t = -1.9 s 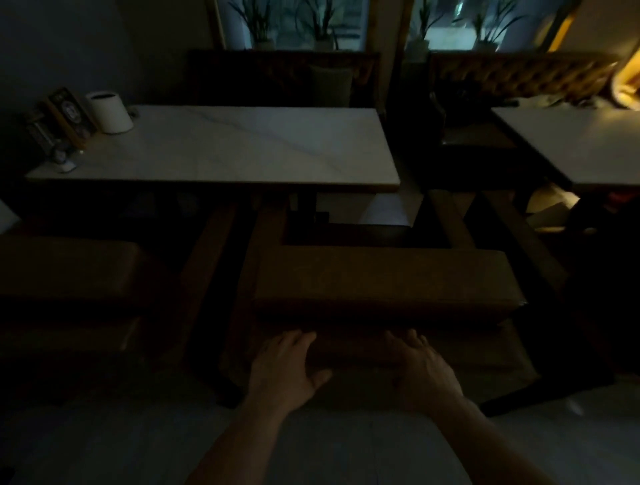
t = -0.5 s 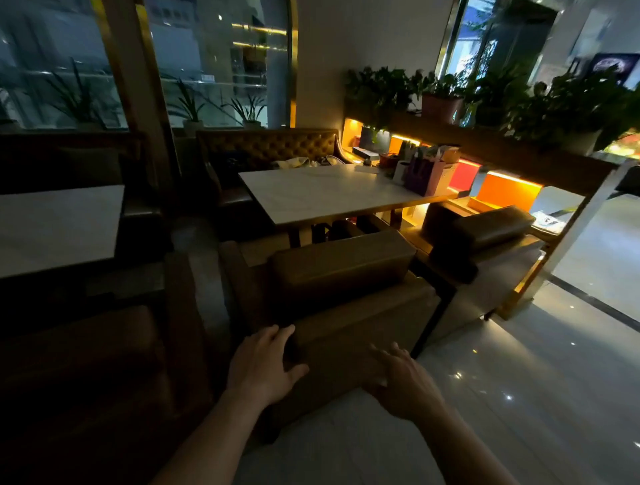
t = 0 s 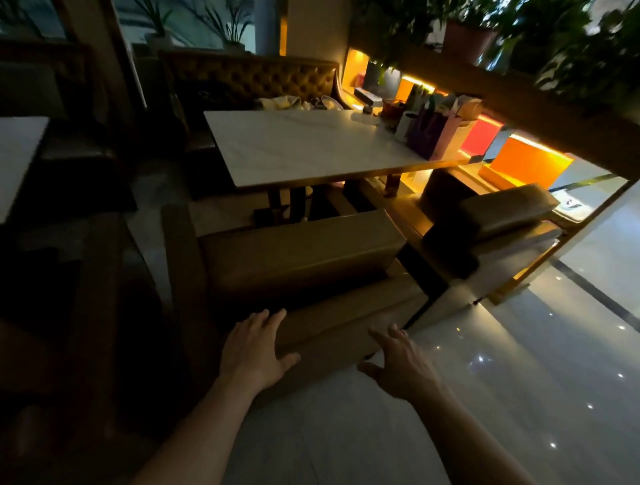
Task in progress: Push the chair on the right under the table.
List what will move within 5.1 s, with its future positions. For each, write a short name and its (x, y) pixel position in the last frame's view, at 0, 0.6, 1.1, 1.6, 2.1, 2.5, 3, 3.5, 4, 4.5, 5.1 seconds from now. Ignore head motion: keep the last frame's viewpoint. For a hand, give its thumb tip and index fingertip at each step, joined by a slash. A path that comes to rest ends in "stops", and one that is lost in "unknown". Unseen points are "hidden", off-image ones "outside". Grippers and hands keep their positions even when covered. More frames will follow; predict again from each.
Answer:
brown leather armchair: (302, 260) (302, 260) (297, 277) (313, 269) (306, 278) (311, 287) (301, 272) (297, 271) (299, 276) (294, 277) (276, 279)
left hand: (301, 350)/(282, 304) (318, 322)/(292, 288) (313, 333)/(294, 299) (304, 336)/(287, 304) (287, 351)/(272, 319) (286, 360)/(271, 325) (279, 345)/(263, 313) (280, 347)/(265, 314) (280, 352)/(264, 317) (279, 350)/(266, 314) (284, 351)/(273, 312)
right hand: (358, 363)/(372, 320) (353, 316)/(348, 279) (350, 320)/(340, 284) (343, 324)/(335, 290) (332, 342)/(324, 306) (334, 348)/(322, 312) (323, 333)/(315, 298) (323, 334)/(316, 299) (323, 339)/(315, 301) (325, 337)/(314, 301) (325, 337)/(319, 298)

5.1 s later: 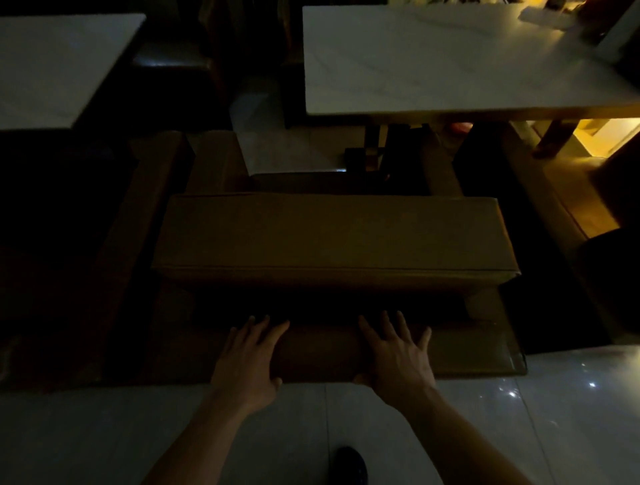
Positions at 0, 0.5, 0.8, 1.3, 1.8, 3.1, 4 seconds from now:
brown leather armchair: (335, 245) (328, 242) (328, 242) (324, 240) (351, 256) stops
brown leather armchair: (595, 230) (595, 230) (595, 230) (595, 230) (595, 230) (595, 230) outside
left hand: (286, 373)/(286, 312) (298, 375)/(287, 316) (291, 367)/(287, 316) (296, 382)/(288, 333) (510, 464)/(484, 386) outside outside
right hand: (353, 373)/(362, 309) (369, 373)/(366, 311) (371, 368)/(363, 313) (398, 387)/(409, 331) outside outside outside

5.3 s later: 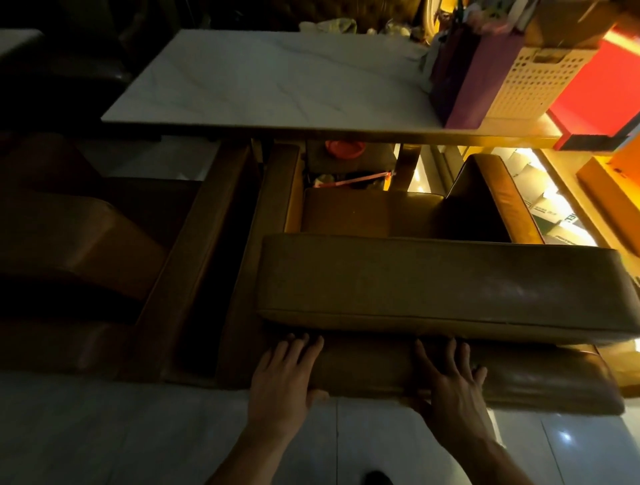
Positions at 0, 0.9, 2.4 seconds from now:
left hand: (331, 403)/(319, 347) (326, 398)/(315, 341) (334, 378)/(318, 326)

